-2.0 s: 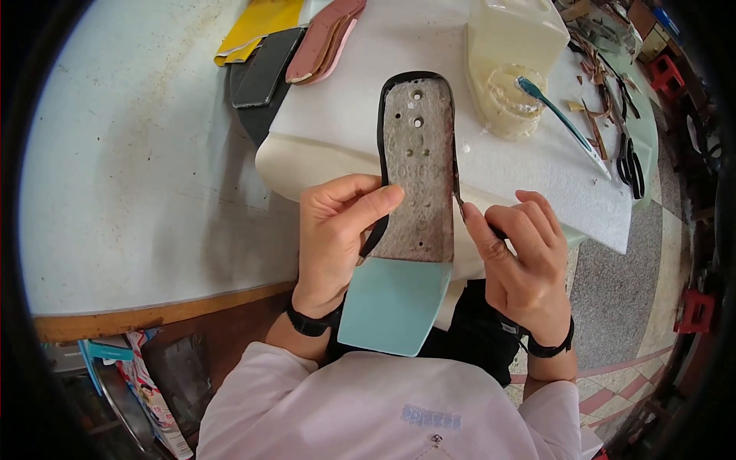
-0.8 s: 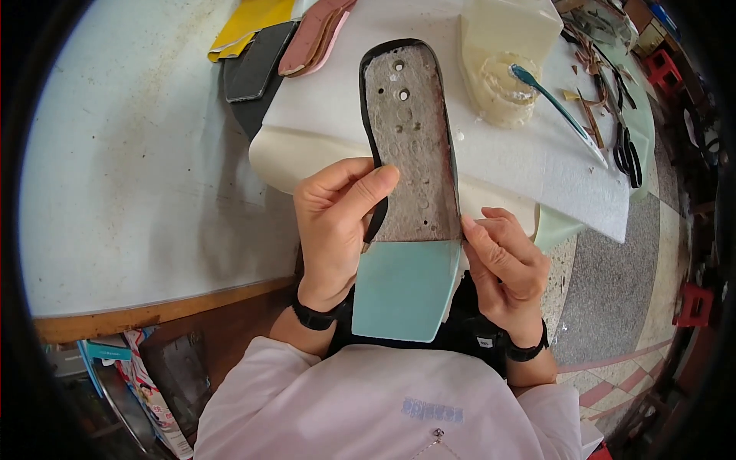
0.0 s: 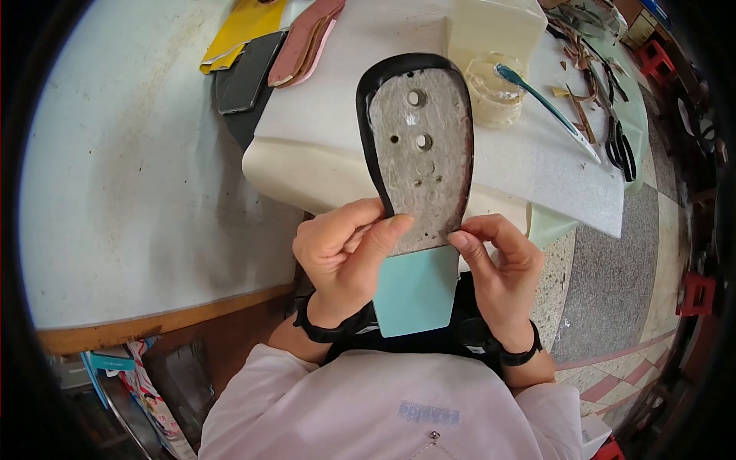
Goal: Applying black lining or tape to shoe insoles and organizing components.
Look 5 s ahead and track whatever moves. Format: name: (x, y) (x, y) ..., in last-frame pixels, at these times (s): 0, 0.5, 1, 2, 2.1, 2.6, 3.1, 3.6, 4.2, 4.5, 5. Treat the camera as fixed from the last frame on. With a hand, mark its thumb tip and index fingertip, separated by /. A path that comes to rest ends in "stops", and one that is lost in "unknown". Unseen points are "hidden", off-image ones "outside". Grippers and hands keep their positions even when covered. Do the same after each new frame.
teal-tipped insole with black edging: (419, 201) (421, 204) (428, 210) (465, 233) (470, 235) (467, 242) (452, 264) (448, 263) (463, 260) (476, 260) (483, 246)
left hand: (402, 218)/(390, 217) (407, 212)/(395, 212) (414, 219)/(409, 210) (461, 163)/(473, 160) (467, 173)/(474, 179) (449, 218)/(456, 211) (436, 267)/(435, 250) (413, 266)/(418, 252) (409, 261)/(419, 248) (434, 267)/(421, 258) (428, 259)/(429, 248)
right hand: (453, 237)/(462, 234) (454, 234)/(458, 224) (455, 227)/(461, 211) (478, 229)/(487, 225) (479, 232)/(488, 229) (479, 243)/(485, 239) (462, 270)/(478, 269) (455, 278)/(475, 266) (491, 264)/(494, 247) (491, 264)/(501, 248) (506, 249)/(515, 234)

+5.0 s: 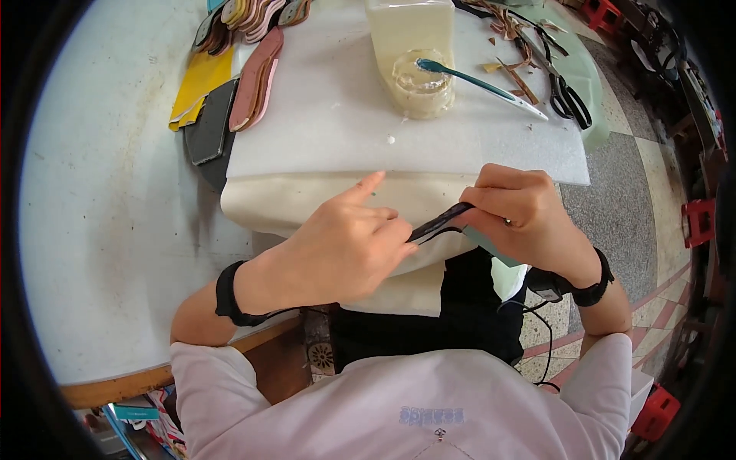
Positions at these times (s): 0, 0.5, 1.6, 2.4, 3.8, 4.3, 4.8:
teal-tipped insole with black edging: (443, 225) (443, 215) (506, 179) (495, 174) (517, 167) (520, 175) (541, 220)
black edging strip offcut: hidden hidden hidden hidden (540, 137) (558, 143) (569, 152)
left hand: (395, 250)/(392, 239) (365, 217)/(392, 169) (469, 157)/(471, 131) (393, 139)/(420, 129) (508, 139)/(508, 134) (507, 141)/(510, 134) (541, 187)/(548, 182)
right hand: (467, 224)/(471, 207) (495, 196)/(499, 185) (531, 184)/(531, 182) (541, 175)/(540, 168) (556, 138)/(538, 141) (571, 160)/(563, 131) (573, 133)/(578, 123)

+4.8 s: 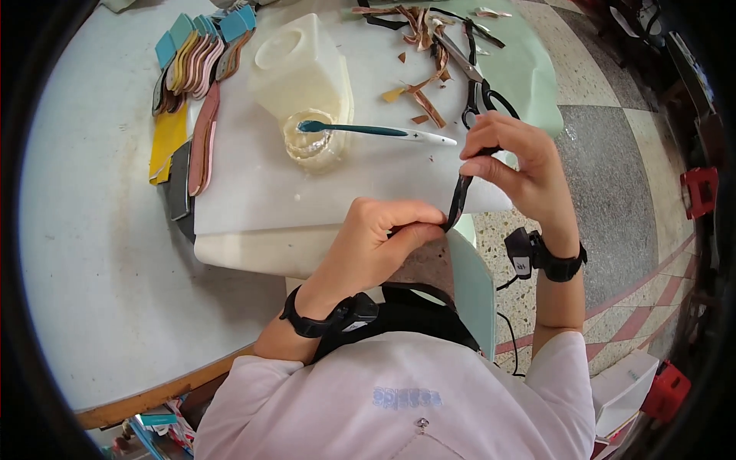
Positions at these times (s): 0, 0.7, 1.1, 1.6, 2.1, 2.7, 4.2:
teal-tipped insole with black edging: (428, 264) (352, 236) (311, 207) (288, 142) (327, 124) (337, 102) (352, 89)
black-handled scissors: (475, 78) (474, 79) (507, 90) (476, 224) (456, 178) (449, 151) (470, 125)
black edging strip offcut: (461, 190) (419, 143) (390, 116) (375, 71) (412, 67) (409, 58) (414, 86)
left hand: (429, 231)/(440, 223) (360, 188)/(374, 178) (296, 166)/(332, 154) (279, 103)/(330, 115) (326, 96)/(361, 95) (350, 71)/(371, 82) (370, 59)/(384, 71)
right hand: (465, 167)/(472, 154) (482, 122)/(498, 107) (514, 107)/(515, 107) (569, 300)/(485, 273) (562, 243)/(468, 241) (519, 216)/(474, 208) (519, 187)/(495, 185)

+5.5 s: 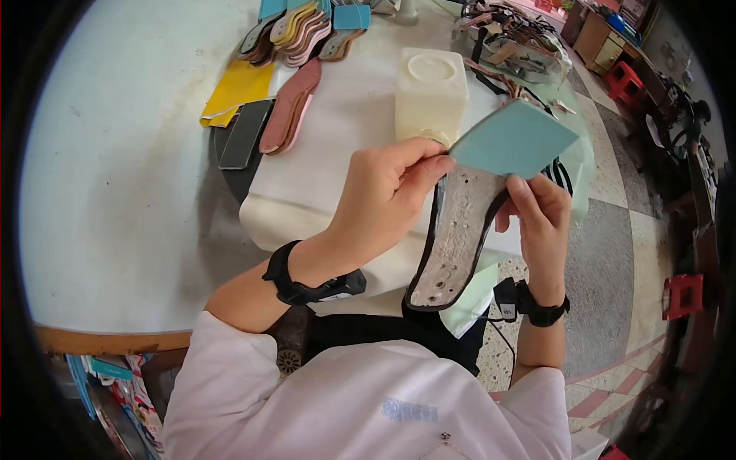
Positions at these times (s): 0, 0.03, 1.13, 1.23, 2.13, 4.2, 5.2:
teal-tipped insole with black edging: (471, 205) (470, 205) (431, 201) (427, 204) (407, 158) (314, 47) (340, 38)
left hand: (441, 165)/(442, 163) (441, 166)/(439, 165) (388, 184)/(403, 170) (387, 179)/(398, 179) (365, 176)/(380, 192) (310, 213)/(308, 188) (307, 217)/(308, 203)
right hand: (510, 178)/(497, 180) (508, 178)/(495, 180) (462, 161)/(451, 179) (455, 162)/(447, 182) (444, 128)/(432, 136) (334, 71)/(345, 81) (343, 6)/(348, 15)

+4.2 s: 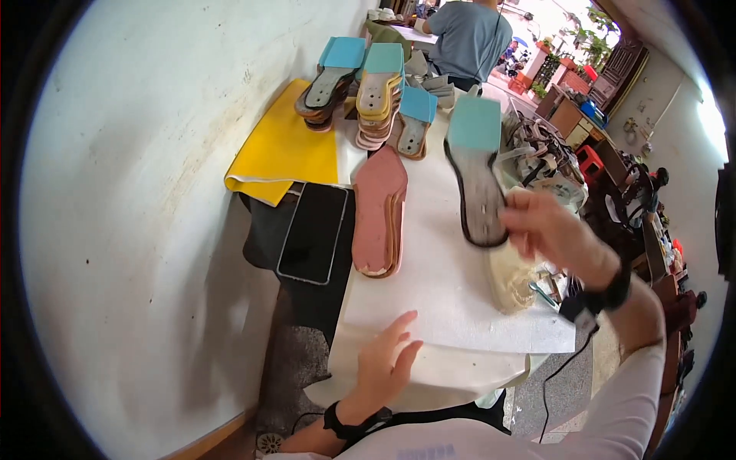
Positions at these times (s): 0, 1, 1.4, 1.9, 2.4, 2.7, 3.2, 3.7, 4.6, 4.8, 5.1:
teal-tipped insole with black edging: (476, 172) (411, 122) stops
left hand: (417, 344)/(411, 316) (410, 346)/(416, 333) (399, 332)/(402, 321) (393, 317)/(393, 310) (389, 304)/(386, 296) (391, 300)/(385, 288) (389, 297)/(386, 287) (386, 310)/(385, 304) (387, 348)/(388, 332) (382, 349)/(383, 333) (383, 341)/(381, 322)
right hand: (501, 215)/(505, 228) (465, 111)/(453, 117) (572, 298)/(558, 282) (559, 313)/(565, 301) (553, 297)/(564, 283) (555, 295)/(565, 280) (563, 291)/(565, 283) (560, 291)/(561, 284) (545, 326)/(546, 313) (538, 326)/(540, 310) (540, 317)/(544, 303)

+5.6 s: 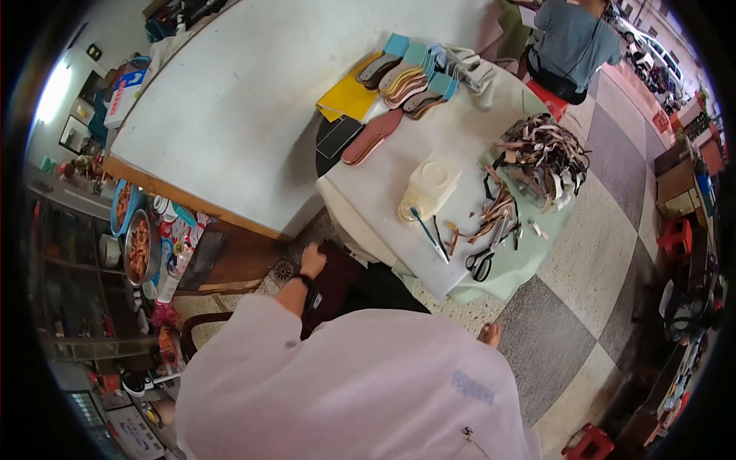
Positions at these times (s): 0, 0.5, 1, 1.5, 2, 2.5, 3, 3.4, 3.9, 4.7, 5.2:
left hand: (323, 253)/(319, 249) (341, 323)/(338, 326) (387, 331)/(386, 329) (412, 378)/(410, 378) (463, 338)/(461, 339) (510, 311)/(509, 313) (537, 292)/(538, 293) (575, 245)/(570, 250) (575, 230)/(574, 232) (564, 112)/(561, 116) (485, 101)/(478, 113)
right hand: (482, 330)/(484, 327) (481, 347)/(483, 348) (516, 357)/(515, 361) (550, 354)/(548, 357) (555, 342)/(552, 344) (604, 286)/(601, 288) (608, 240)/(609, 244) (604, 172)/(605, 176) (538, 120)/(536, 120) (471, 94)/(458, 89) (469, 102)/(449, 98)

